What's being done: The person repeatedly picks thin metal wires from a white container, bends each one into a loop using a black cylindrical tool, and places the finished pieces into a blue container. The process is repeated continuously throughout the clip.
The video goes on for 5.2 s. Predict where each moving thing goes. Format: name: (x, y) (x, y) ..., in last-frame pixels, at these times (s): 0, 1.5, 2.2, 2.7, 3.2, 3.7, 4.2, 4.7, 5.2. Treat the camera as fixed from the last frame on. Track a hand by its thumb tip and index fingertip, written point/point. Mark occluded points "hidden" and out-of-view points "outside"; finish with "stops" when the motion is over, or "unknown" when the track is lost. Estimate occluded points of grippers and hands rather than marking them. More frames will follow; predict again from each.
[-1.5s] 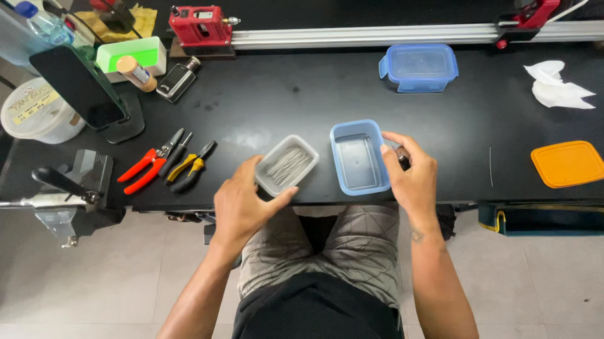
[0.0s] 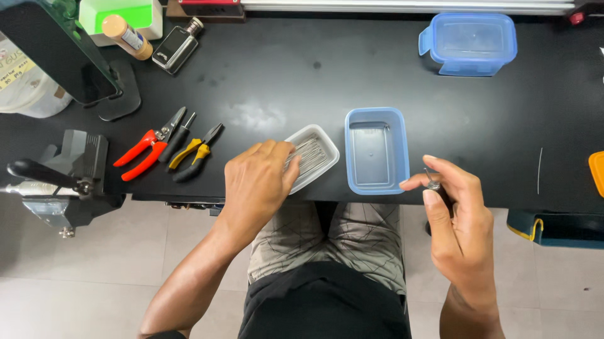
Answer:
black tool with metal pin: (437, 191) (399, 208) (389, 176) (388, 189) (397, 209) (392, 220) (384, 220) (394, 227) (393, 234)
black cylindrical bending tool: hidden (319, 223) (309, 206) (320, 209) (335, 227) (342, 227) (350, 227) (359, 227) (360, 236)
thin metal wire: hidden hidden (355, 172) (362, 192) (381, 217) (382, 214) (382, 210) (383, 206) (391, 234)
left hand: (297, 157)/(288, 155) (355, 216)/(352, 220) (345, 195)/(340, 206) (354, 202)/(344, 212) (361, 225)/(359, 218) (349, 232)/(363, 199) (342, 238)/(369, 195) (359, 235)/(355, 226) (352, 226)/(334, 252)
right hand: (432, 193)/(429, 164) (374, 212)/(368, 204) (376, 186)/(380, 166) (376, 196)/(372, 181) (370, 217)/(387, 203) (370, 231)/(387, 215) (364, 225)/(378, 216) (376, 233)/(388, 224) (387, 238)/(371, 226)

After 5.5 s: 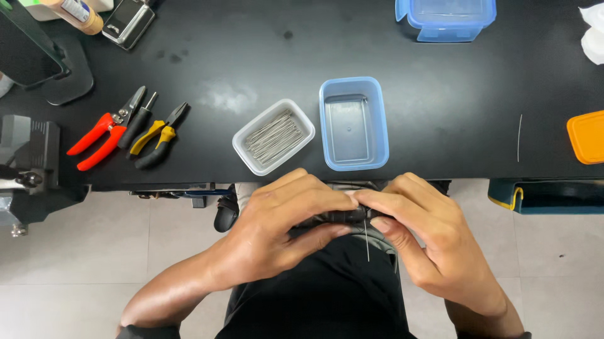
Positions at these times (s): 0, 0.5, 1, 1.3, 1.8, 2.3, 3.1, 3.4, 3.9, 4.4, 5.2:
black tool with metal pin: (379, 215) (383, 220) (384, 220) (388, 211) (393, 198) (388, 166) (378, 158) (384, 173) (382, 193) (399, 194) hidden
black cylindrical bending tool: (343, 216) (356, 218) (348, 221) (347, 221) (336, 194) (324, 184) (307, 168) (313, 183) (354, 189) (366, 193) (348, 205)
thin metal wire: (367, 239) (367, 238) (372, 218) (359, 199) (354, 190) (379, 71) stops
thin metal wire: hidden hidden hidden hidden hidden hidden (351, 162) (355, 181) (369, 202) (386, 228) (365, 186)
left hand: (347, 230)/(354, 205) (341, 229)/(351, 216) (345, 230)/(354, 213) (351, 202)/(335, 245) (343, 203)/(347, 190) (296, 142)/(273, 128) (344, 168)/(340, 173) (351, 186)/(345, 191) (346, 211)/(375, 172) (358, 203)/(366, 185) (345, 185)/(322, 228)
right hand: (380, 218)/(357, 197) (382, 223)/(354, 196) (385, 225)/(358, 197) (386, 222)/(358, 210) (380, 208)/(377, 190) (368, 166)/(372, 159) (365, 168)/(371, 147) (375, 182)/(372, 166) (366, 198)/(375, 182) (386, 208)/(368, 156) (393, 210)/(368, 200)

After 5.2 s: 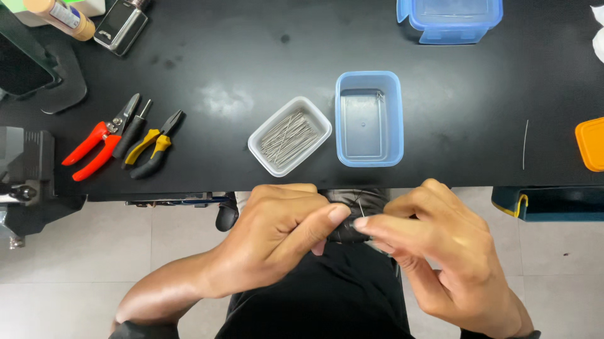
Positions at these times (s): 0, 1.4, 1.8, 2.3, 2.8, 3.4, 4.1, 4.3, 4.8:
black tool with metal pin: hidden (400, 210) (425, 125) (418, 134) (360, 172) (381, 190) (389, 199) (388, 200) (397, 203)
black cylindrical bending tool: (343, 230) (345, 208) (327, 202) (307, 195) (288, 189) (313, 195) (347, 196) (348, 200) (352, 205)
thin metal wire: hidden hidden hidden hidden hidden hidden (362, 165) (366, 232) (375, 204)
left hand: (339, 210)/(317, 252) (356, 227)/(362, 198) (290, 148)/(284, 132) (275, 131)/(273, 139) (326, 182)/(325, 192) (343, 205)/(345, 193) (346, 197)/(337, 204) (341, 209)/(351, 192) (355, 221)/(356, 197)
right hand: (390, 233)/(364, 223) (383, 221)/(381, 200) (401, 124)/(412, 97) (400, 131)/(407, 106) (344, 182)/(351, 160) (350, 198)/(369, 181) (372, 199)/(382, 190) (374, 213)/(354, 158) (382, 212)/(364, 168)

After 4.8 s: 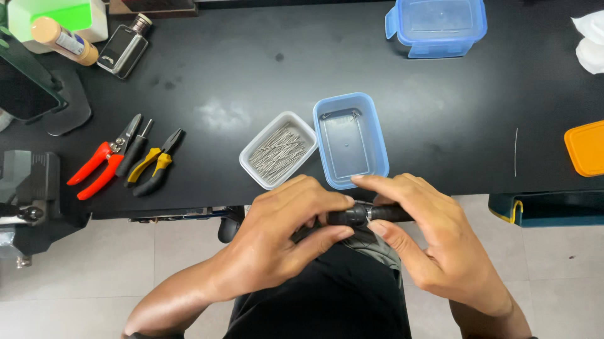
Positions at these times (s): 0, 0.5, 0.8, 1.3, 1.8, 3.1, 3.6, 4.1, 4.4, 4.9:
black tool with metal pin: (390, 214) (389, 214) (389, 215) (388, 216) (418, 168) (368, 264) (385, 257) (398, 252) (423, 235) (372, 186)
black cylindrical bending tool: (345, 217) (342, 220) (342, 225) (336, 213) (294, 171) (332, 261) hidden hidden hidden (278, 204)
thin metal wire: (368, 215) (368, 236) (356, 201) (360, 217) hidden hidden hidden hidden hidden hidden
left hand: (349, 232)/(349, 209) (349, 235)/(350, 212) (340, 208)/(320, 251) (345, 224)/(347, 218) (304, 180)/(302, 168) (339, 265)/(336, 261) (342, 260)/(331, 259) (283, 173)/(280, 158) (272, 148)/(261, 157) (318, 196)/(318, 204)
right hand: (375, 223)/(357, 180) (375, 224)/(359, 185) (378, 226)/(354, 213) (372, 226)/(372, 205) (399, 171)/(406, 158) (356, 265)/(352, 265) (355, 253)/(344, 261) (383, 257)/(393, 261) (405, 240)/(413, 230) (356, 195)/(361, 172)

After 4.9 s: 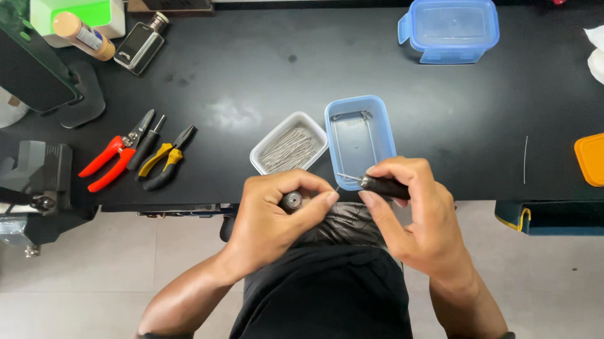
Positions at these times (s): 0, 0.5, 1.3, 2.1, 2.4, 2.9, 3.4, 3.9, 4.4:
black tool with metal pin: (385, 186) (388, 206) (403, 212) (384, 215) (392, 215) (389, 219) (387, 227) (405, 225) (425, 182)
black cylindrical bending tool: (292, 201) (315, 213) hidden (350, 213) (344, 216) (344, 222) (351, 231) (349, 221) (305, 176)
thin metal wire: (338, 189) (360, 208) hidden (367, 246) (366, 197) (372, 242) (368, 238) (374, 229) hidden
left hand: (332, 195)/(331, 202) (355, 214)/(347, 221) (340, 219)/(355, 188) (347, 217)/(362, 226) (348, 223)/(341, 217) (349, 240)/(350, 210) (350, 237)/(361, 220) (360, 240)/(367, 209) (316, 188)/(311, 166)
right hand: (369, 196)/(375, 172) (372, 214)/(379, 194) (370, 219)/(396, 201) (376, 220)/(350, 196) (376, 227)/(380, 204) (378, 228)/(364, 190) (385, 232)/(360, 204) (387, 234)/(392, 212) (407, 182)/(412, 171)

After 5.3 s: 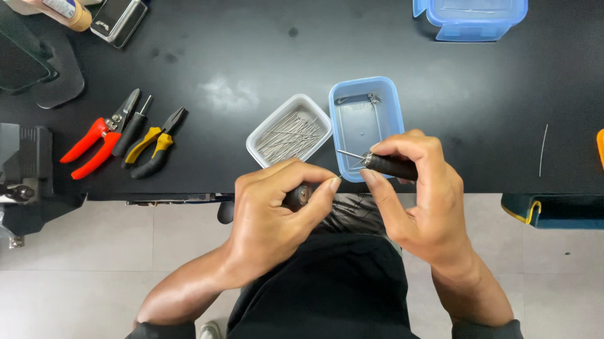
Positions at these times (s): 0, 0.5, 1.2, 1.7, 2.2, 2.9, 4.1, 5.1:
black tool with metal pin: (389, 166) (391, 200) (404, 200) (381, 211) (392, 205) hidden (411, 221) (403, 158)
black cylindrical bending tool: (298, 196) (326, 196) (360, 196) (356, 212) (345, 206) (351, 222) (354, 221) hidden
thin metal wire: (341, 176) (357, 174) (377, 171) (374, 241) (364, 178) hidden (373, 228) hidden
left hand: (334, 180)/(333, 189) (345, 216)/(352, 177) (357, 206)/(362, 195) (346, 215)/(361, 197) (354, 221)/(354, 196) (352, 203)/(329, 232) (359, 238)/(372, 211) (286, 132)/(275, 151)
right hand: (368, 172)/(383, 151) (357, 204)/(380, 191) (384, 204)/(399, 185) (379, 212)/(358, 192) (377, 213)/(378, 191) (388, 216)/(360, 206) (392, 230)/(391, 213) (387, 158)/(390, 148)

